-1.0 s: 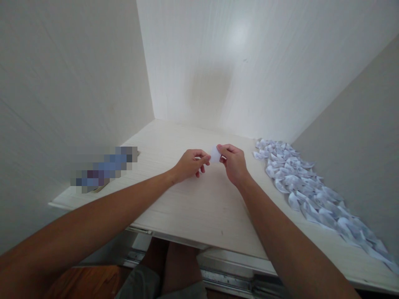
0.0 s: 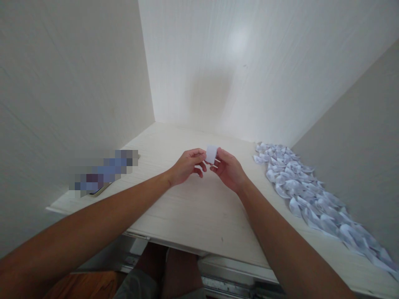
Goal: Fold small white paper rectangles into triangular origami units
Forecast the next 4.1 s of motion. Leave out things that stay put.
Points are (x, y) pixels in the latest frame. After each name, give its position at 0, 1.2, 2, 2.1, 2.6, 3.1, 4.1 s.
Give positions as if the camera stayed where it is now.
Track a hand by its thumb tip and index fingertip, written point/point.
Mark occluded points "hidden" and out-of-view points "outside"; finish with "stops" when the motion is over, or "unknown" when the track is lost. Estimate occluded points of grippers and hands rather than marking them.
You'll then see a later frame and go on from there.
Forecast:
small white paper piece: (211, 154) (210, 155) (210, 157) (209, 159) (206, 166) (189, 208) (192, 203)
left hand: (211, 154)/(208, 159) (211, 154)/(206, 158) (210, 155)/(205, 160) (211, 156)/(205, 161) (207, 166)/(204, 165) (186, 199)/(186, 200) (179, 210)/(193, 206)
right hand: (217, 147)/(212, 152) (217, 147)/(214, 156) (214, 150)/(217, 145) (211, 151)/(215, 145) (203, 168)/(206, 162) (194, 208)/(195, 208) (195, 203)/(193, 209)

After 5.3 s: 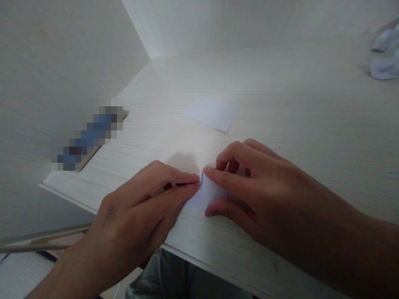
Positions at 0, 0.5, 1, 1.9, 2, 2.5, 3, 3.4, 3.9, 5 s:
small white paper piece: (205, 190) (206, 189) (205, 193) (204, 194) (205, 195) (203, 193) (191, 190) (200, 182) (205, 176) (201, 185)
left hand: (182, 200)/(202, 187) (182, 199)/(204, 190) (185, 198)/(206, 191) (187, 199)/(203, 193) (185, 198)/(203, 194) (185, 228)/(202, 197) (165, 201)/(179, 198) (190, 170)/(188, 168) (188, 169)/(197, 166) (188, 187)/(199, 171)
right hand: (202, 198)/(205, 191) (207, 196)/(182, 169) (210, 191)/(187, 177) (211, 192)/(201, 195) (210, 192)/(201, 193) (204, 198)/(206, 181) (207, 195)/(201, 169) (206, 193)/(198, 164) (227, 168)/(224, 159) (208, 184)/(199, 176)

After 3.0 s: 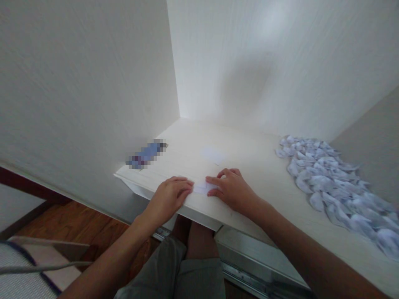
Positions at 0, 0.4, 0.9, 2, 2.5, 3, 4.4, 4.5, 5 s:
small white paper piece: (201, 188) (205, 185) (208, 181) (205, 187) (204, 186) (204, 187) (204, 195) (202, 195) (210, 188)
left hand: (190, 189)/(194, 190) (202, 178)/(199, 179) (204, 176)/(205, 177) (200, 185)/(204, 182) (201, 185)/(203, 183) (201, 185)/(203, 184) (203, 192)/(205, 190) (203, 187)/(200, 190) (210, 187)/(205, 176)
right hand: (208, 191)/(205, 180) (207, 190)/(205, 177) (218, 178)/(217, 176) (209, 185)/(204, 183) (210, 189)/(202, 185) (208, 189)/(202, 187) (205, 207)/(209, 189) (205, 205)/(210, 188) (211, 196)/(222, 177)

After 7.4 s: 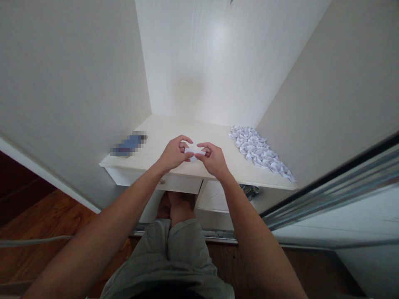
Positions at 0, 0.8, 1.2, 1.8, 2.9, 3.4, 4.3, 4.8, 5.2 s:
small white paper piece: (195, 151) (194, 153) (193, 159) (192, 157) (190, 154) (192, 158) (187, 166) (187, 163) (187, 168)
left hand: (196, 155)/(193, 144) (192, 154)/(188, 145) (191, 157)/(193, 158) (193, 154)/(190, 150) (188, 153)/(184, 158) (187, 154)/(184, 159) (177, 170)/(183, 166) (175, 164)/(178, 164) (174, 170)/(180, 170)
right hand: (195, 155)/(195, 147) (198, 152)/(202, 146) (196, 157)/(196, 155) (191, 154)/(192, 160) (196, 152)/(198, 150) (198, 154)/(199, 155) (193, 163)/(198, 161) (197, 159)/(195, 159) (196, 175)/(192, 169)

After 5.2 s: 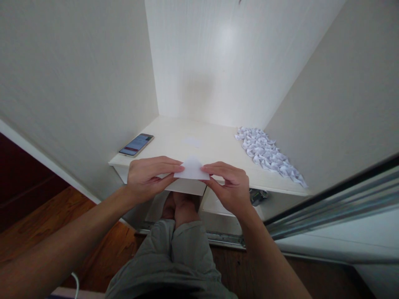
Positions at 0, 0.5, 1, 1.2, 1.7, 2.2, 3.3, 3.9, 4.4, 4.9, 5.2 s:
small white paper piece: (193, 169) (197, 166) (202, 140) (203, 130) (201, 125) (201, 128) (201, 124) (200, 125) (201, 128) stops
left hand: (180, 171)/(186, 171) (191, 174)/(195, 171) (200, 145)/(199, 145) (201, 133)/(197, 132) (202, 123)/(197, 124) (201, 125)/(194, 124) (201, 124)/(196, 123) (200, 124)/(197, 124) (201, 125)/(198, 129) (199, 124)/(197, 129) (199, 123)/(195, 129)
right hand: (201, 177)/(198, 171) (204, 171)/(199, 169) (207, 143)/(206, 145) (207, 131)/(208, 134) (203, 125)/(206, 126) (202, 128)/(207, 127) (203, 125)/(204, 125) (202, 126)/(203, 129) (203, 128)/(203, 130) (200, 131)/(200, 136) (198, 132)/(199, 136)

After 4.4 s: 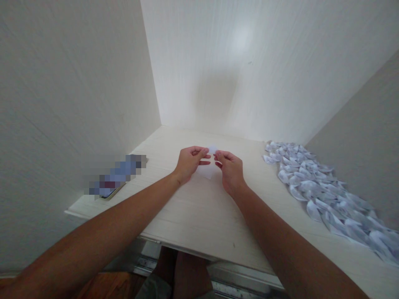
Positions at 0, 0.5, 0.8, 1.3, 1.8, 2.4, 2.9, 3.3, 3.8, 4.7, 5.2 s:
left hand: (213, 148)/(208, 152) (209, 146)/(206, 151) (209, 145)/(203, 151) (215, 152)/(210, 159) (214, 150)/(209, 159) (209, 144)/(204, 146) (205, 147)/(203, 141) (209, 152)/(206, 145) (209, 152)/(204, 146) (215, 155)/(212, 153) (209, 153)/(209, 151)
right hand: (215, 150)/(215, 153) (210, 155)/(211, 161) (208, 156)/(209, 162) (207, 155)/(208, 162) (206, 155)/(208, 163) (208, 157)/(208, 163) (208, 158)/(210, 162) (210, 158)/(213, 163) (210, 154)/(212, 147) (219, 151)/(216, 146) (214, 151)/(210, 154)

